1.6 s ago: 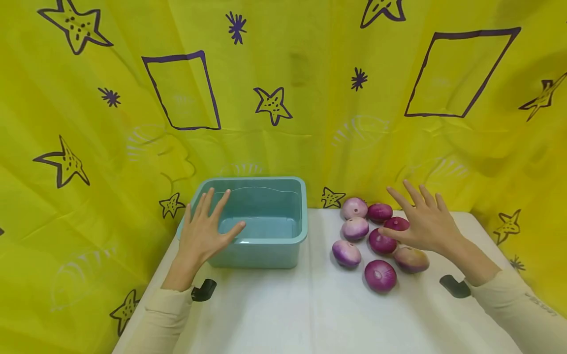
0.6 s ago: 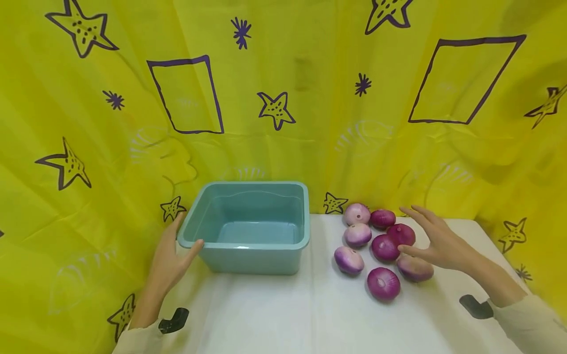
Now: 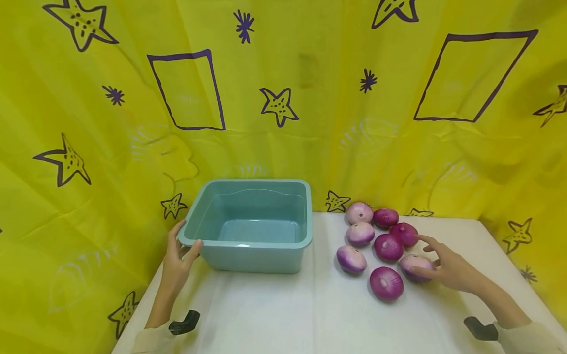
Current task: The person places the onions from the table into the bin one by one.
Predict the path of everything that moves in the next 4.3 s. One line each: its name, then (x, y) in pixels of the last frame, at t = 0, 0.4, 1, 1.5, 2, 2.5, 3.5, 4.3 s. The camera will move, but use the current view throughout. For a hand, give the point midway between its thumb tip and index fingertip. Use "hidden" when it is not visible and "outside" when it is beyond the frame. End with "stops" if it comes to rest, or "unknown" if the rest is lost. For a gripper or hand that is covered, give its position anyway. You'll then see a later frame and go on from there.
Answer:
pale purple onion: (417, 267) (417, 267) (416, 267) (421, 252) (419, 200) (403, 185) (276, 184) (248, 198)
right hand: (420, 255) (423, 265) (422, 266) (424, 252) (425, 201) (408, 184) (282, 185) (254, 199)

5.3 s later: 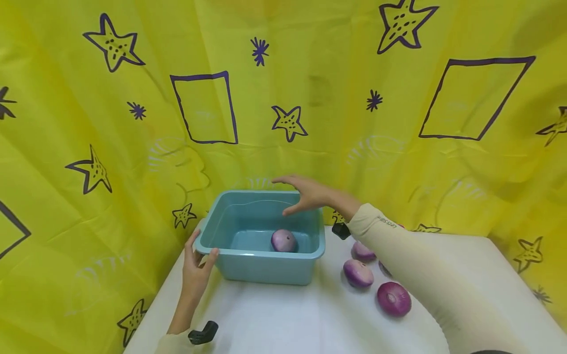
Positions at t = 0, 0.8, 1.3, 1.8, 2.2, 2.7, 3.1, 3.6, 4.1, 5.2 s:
dark purple onion: (411, 250) (411, 250) (411, 250) (411, 250) (412, 251) (412, 251) (412, 251) (422, 239) (421, 206) (390, 192)
right hand: (282, 198) (360, 206) (403, 218) (415, 237) (415, 253) (415, 253) (416, 253) (423, 241) (425, 211) (393, 195)

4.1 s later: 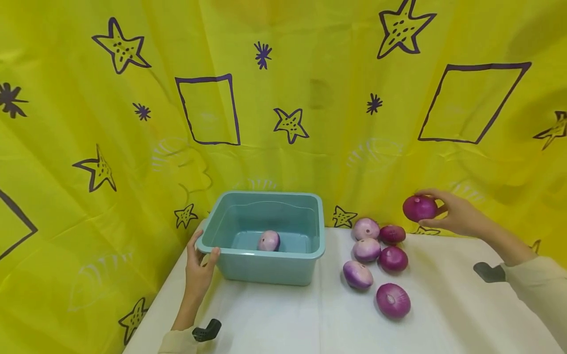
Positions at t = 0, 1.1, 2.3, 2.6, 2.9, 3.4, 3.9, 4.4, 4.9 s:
dark purple onion: (420, 207) (389, 193) (282, 195) (271, 202) (266, 207) (262, 227) (238, 241) stops
right hand: (424, 212) (392, 196) (284, 197) (272, 206) (266, 211) (265, 213) (267, 210) (292, 201) (344, 201)

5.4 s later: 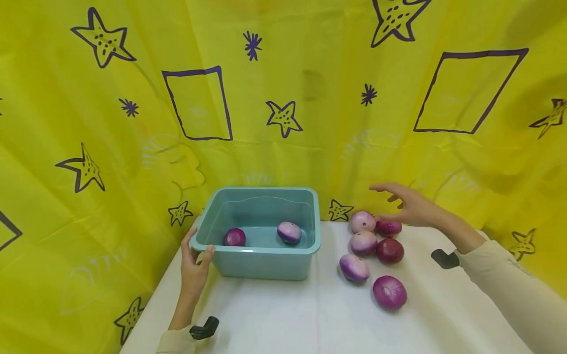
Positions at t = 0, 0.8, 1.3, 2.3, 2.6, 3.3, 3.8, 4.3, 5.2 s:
dark purple onion: (390, 251) (390, 251) (390, 251) (391, 253) (395, 246) (402, 202) (401, 192) (383, 188) (302, 189)
right hand: (379, 205) (393, 238) (393, 250) (393, 252) (398, 244) (406, 204) (406, 193) (386, 189) (306, 190)

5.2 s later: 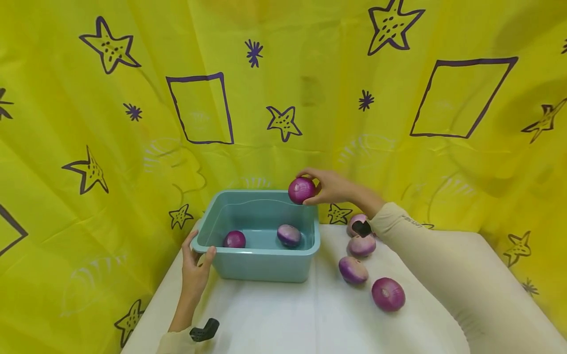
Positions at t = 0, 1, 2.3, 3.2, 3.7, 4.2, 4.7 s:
dark purple onion: (302, 191) (260, 210) (270, 237) stops
right hand: (305, 192) (262, 212) (260, 211) (293, 198) (332, 198) (353, 203) (360, 208)

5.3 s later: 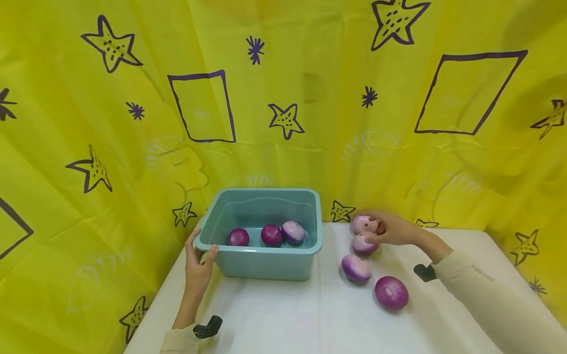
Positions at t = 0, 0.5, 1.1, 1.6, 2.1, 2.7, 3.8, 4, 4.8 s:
pale purple onion: (364, 244) (364, 244) (364, 243) (365, 239) (363, 197) (362, 188) (298, 189) (281, 192) (253, 216)
right hand: (365, 229) (366, 241) (365, 243) (366, 240) (368, 200) (366, 190) (299, 190) (282, 194) (254, 219)

